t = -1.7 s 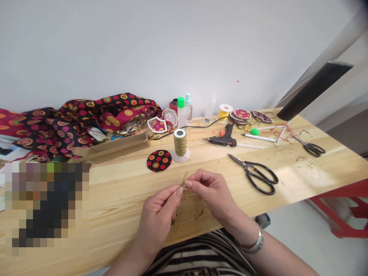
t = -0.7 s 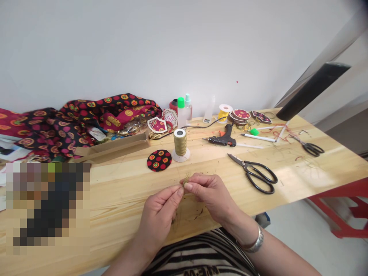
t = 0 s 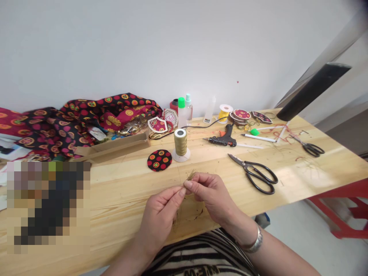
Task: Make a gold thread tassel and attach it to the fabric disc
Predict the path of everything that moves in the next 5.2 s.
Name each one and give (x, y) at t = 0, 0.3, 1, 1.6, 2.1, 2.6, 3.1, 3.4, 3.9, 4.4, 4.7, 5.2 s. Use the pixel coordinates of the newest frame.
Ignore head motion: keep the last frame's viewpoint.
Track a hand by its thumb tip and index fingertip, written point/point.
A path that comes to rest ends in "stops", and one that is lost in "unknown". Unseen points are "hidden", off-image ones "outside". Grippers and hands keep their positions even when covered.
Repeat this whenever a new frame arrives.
bundle of gold threads: (185, 187) (183, 187) (188, 176) (179, 169) (174, 171) (159, 157) (133, 148) (95, 143) (66, 152) (147, 156) (160, 165) (168, 164)
left hand: (185, 191)/(190, 191) (181, 184)/(187, 191) (183, 190)/(191, 187) (178, 165)/(179, 151) (177, 163)/(181, 157) (158, 150)/(159, 151) (119, 144)/(123, 146) (110, 142)/(115, 144) (59, 146)/(70, 152) (152, 155)/(152, 154) (159, 156)/(161, 158) (153, 160)/(153, 160)
right hand: (185, 183)/(191, 192) (187, 179)/(191, 188) (189, 164)/(199, 174) (176, 154)/(183, 166) (169, 154)/(174, 168) (160, 153)/(144, 150) (148, 148)/(140, 153) (157, 121)/(154, 130) (206, 76)/(198, 84) (195, 149)/(186, 153) (160, 154)/(147, 155) (188, 165)/(190, 173)

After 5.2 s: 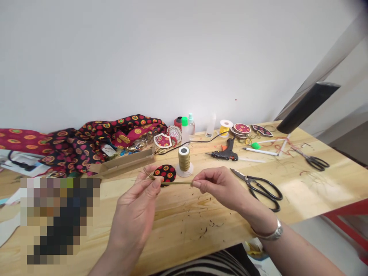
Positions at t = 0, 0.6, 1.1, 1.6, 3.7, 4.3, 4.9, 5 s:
bundle of gold threads: (174, 182) (178, 186) (188, 202) (188, 207) (169, 215) (171, 219) stops
large black scissors: (257, 186) (257, 186) (257, 186) (257, 186) (214, 222) (205, 209) (203, 207) (203, 207)
left hand: (161, 179)/(161, 179) (156, 191)/(154, 191) (177, 194)/(186, 185) (190, 199)/(198, 193) (171, 188)/(172, 189) (177, 195)/(178, 202) stops
right hand: (193, 183)/(195, 191) (204, 180)/(206, 188) (195, 195)/(192, 205) (194, 199)/(192, 209) (219, 229)/(210, 248) (201, 213)/(198, 228) (200, 212)/(205, 230) (199, 213)/(206, 230)

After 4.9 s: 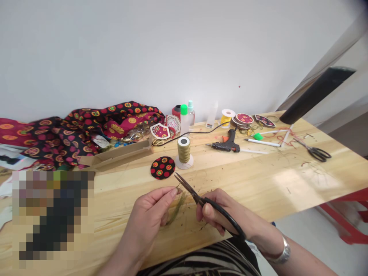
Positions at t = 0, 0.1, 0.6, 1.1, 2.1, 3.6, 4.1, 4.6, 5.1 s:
bundle of gold threads: (171, 215) (171, 215) (163, 212) (166, 214) (172, 213) (185, 193) (186, 197) (186, 191) (187, 191)
large black scissors: (208, 205) (208, 205) (218, 239) (259, 176) stops
left hand: (177, 190)/(179, 197) (177, 190)/(179, 197) (161, 180)/(162, 181) (163, 181)/(164, 182) (172, 184)/(175, 185) (186, 189)/(188, 193) (190, 194)/(191, 198) (186, 190)/(189, 194) (188, 191)/(189, 197)
right hand: (203, 208)/(207, 223) (202, 209)/(208, 224) (218, 274)/(232, 243) (262, 181)/(267, 185) (214, 195)/(214, 203) (200, 183)/(195, 183) (186, 198)/(182, 190) (189, 192)/(193, 191) (191, 190)/(189, 192)

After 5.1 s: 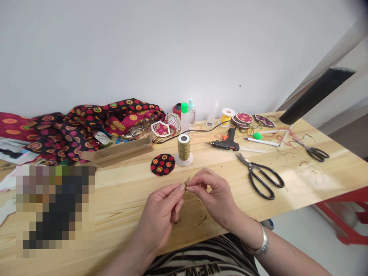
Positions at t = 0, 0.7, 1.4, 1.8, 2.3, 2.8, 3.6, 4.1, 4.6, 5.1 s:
bundle of gold threads: (186, 186) (188, 187) (187, 187) (186, 187) (185, 189) (182, 196) (187, 189) (185, 204) (186, 191) (189, 189)
left hand: (187, 186)/(188, 193) (188, 187)/(190, 192) (186, 186)/(189, 190) (185, 185)/(188, 188) (185, 185)/(188, 188) (185, 186)/(188, 193) (188, 188)/(187, 200) (190, 190)/(189, 204) (185, 186)/(191, 187) (188, 191)/(192, 189)
right hand: (190, 186)/(188, 188) (192, 184)/(188, 177) (195, 178)/(190, 177) (193, 193)/(190, 188) (191, 196)/(194, 200) (187, 205)/(185, 211) (195, 180)/(191, 176) (187, 192)/(185, 188) (191, 181)/(195, 186) (193, 180)/(197, 186)

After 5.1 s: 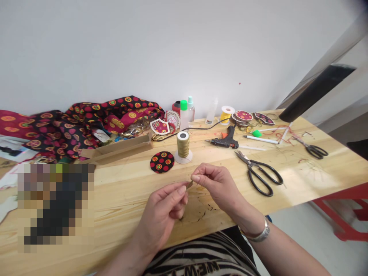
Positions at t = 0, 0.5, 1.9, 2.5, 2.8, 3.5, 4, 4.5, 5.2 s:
left hand: (186, 187)/(191, 186) (186, 186)/(189, 191) (187, 190)/(190, 197) (184, 185)/(190, 188) (183, 183)/(191, 187) (190, 186)/(191, 201) (188, 185)/(191, 189) (187, 183)/(189, 192) (189, 184)/(189, 198)
right hand: (191, 177)/(196, 182) (192, 179)/(196, 184) (189, 184)/(189, 188) (193, 181)/(196, 186) (193, 179)/(196, 184) (191, 181)/(194, 187) (196, 175)/(193, 188) (188, 192)/(190, 196) (194, 183)/(196, 190)

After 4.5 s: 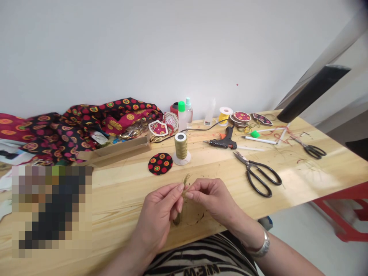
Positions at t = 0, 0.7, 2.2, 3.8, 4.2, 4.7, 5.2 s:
bundle of gold threads: (184, 188) (185, 187) (189, 188) (179, 172) (172, 172) (163, 171) (185, 162)
left hand: (185, 185)/(187, 193) (186, 186)/(187, 200) (187, 190)/(193, 193) (185, 161)/(189, 150) unknown
right hand: (186, 194)/(188, 198) (192, 185)/(194, 192) (191, 180)/(197, 188) (175, 150)/(177, 160) (191, 151)/(182, 150) (214, 177)/(213, 182) (203, 171)/(200, 179)

